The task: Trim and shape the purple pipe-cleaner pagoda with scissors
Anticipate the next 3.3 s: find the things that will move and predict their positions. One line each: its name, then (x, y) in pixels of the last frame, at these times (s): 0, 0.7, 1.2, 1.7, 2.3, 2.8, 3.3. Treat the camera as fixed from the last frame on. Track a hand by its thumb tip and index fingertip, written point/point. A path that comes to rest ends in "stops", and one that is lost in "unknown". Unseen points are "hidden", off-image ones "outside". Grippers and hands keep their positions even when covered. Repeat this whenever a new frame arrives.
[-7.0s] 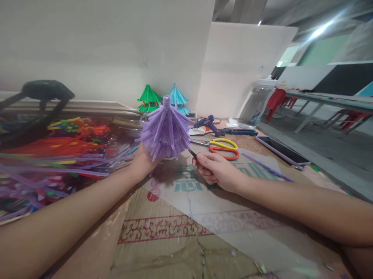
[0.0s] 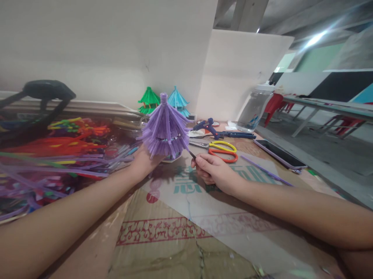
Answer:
purple pipe-cleaner pagoda: hidden (165, 131) (165, 131) (165, 131) (165, 130) (172, 130) (179, 130)
small black snips: (193, 156) (194, 155) (193, 155) (193, 155) (194, 155) (199, 149) (193, 156)
right hand: (190, 157)/(193, 167) (190, 157)/(193, 167) (190, 158)/(193, 167) (189, 159)/(193, 167) (191, 156)/(193, 165) (195, 148)/(195, 158) (188, 156)/(190, 163)

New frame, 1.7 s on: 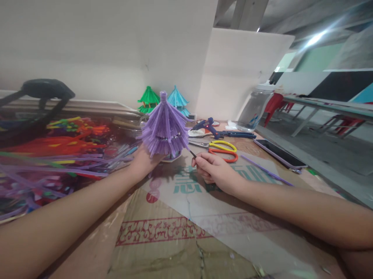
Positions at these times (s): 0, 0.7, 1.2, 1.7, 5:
purple pipe-cleaner pagoda: (165, 130) (165, 130) (172, 129) (179, 129) hidden
small black snips: (194, 155) (194, 154) (199, 149) (193, 156) (200, 150)
right hand: (189, 159)/(193, 166) (191, 156)/(193, 165) (195, 148)/(195, 158) (188, 156)/(190, 163) (201, 153)/(197, 151)

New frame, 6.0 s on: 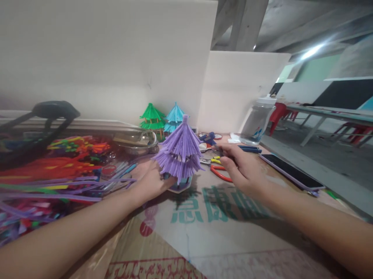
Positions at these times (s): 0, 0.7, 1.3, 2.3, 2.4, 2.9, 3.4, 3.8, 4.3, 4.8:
purple pipe-cleaner pagoda: (181, 155) (187, 163) stops
small black snips: (217, 149) (217, 158) (215, 161) stops
left hand: (176, 174)/(176, 171) (176, 180)/(179, 168) (177, 180)/(182, 167) (176, 181)/(181, 168) (177, 180)/(181, 168) (178, 179)/(184, 164) (177, 180)/(183, 166) (176, 181)/(181, 166) stops
right hand: (218, 158)/(210, 151) (223, 163)/(215, 155) (225, 161)/(215, 155) (229, 161)/(216, 155) (228, 161)/(215, 155) (225, 163)/(215, 156) (226, 163)/(216, 156) (226, 161)/(215, 154) (221, 164)/(214, 155) (227, 162)/(215, 155)

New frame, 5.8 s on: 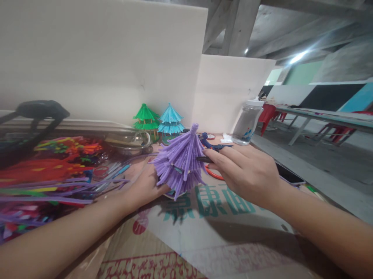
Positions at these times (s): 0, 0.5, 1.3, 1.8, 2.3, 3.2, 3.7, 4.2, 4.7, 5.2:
right hand: (215, 160)/(205, 153) (215, 161)/(204, 154) (214, 161)/(204, 154) (214, 162)/(206, 154) (214, 164)/(205, 155) (216, 163)/(206, 157) (213, 166)/(205, 156) (210, 167)/(206, 159) (214, 164)/(205, 158) (210, 168)/(203, 160)

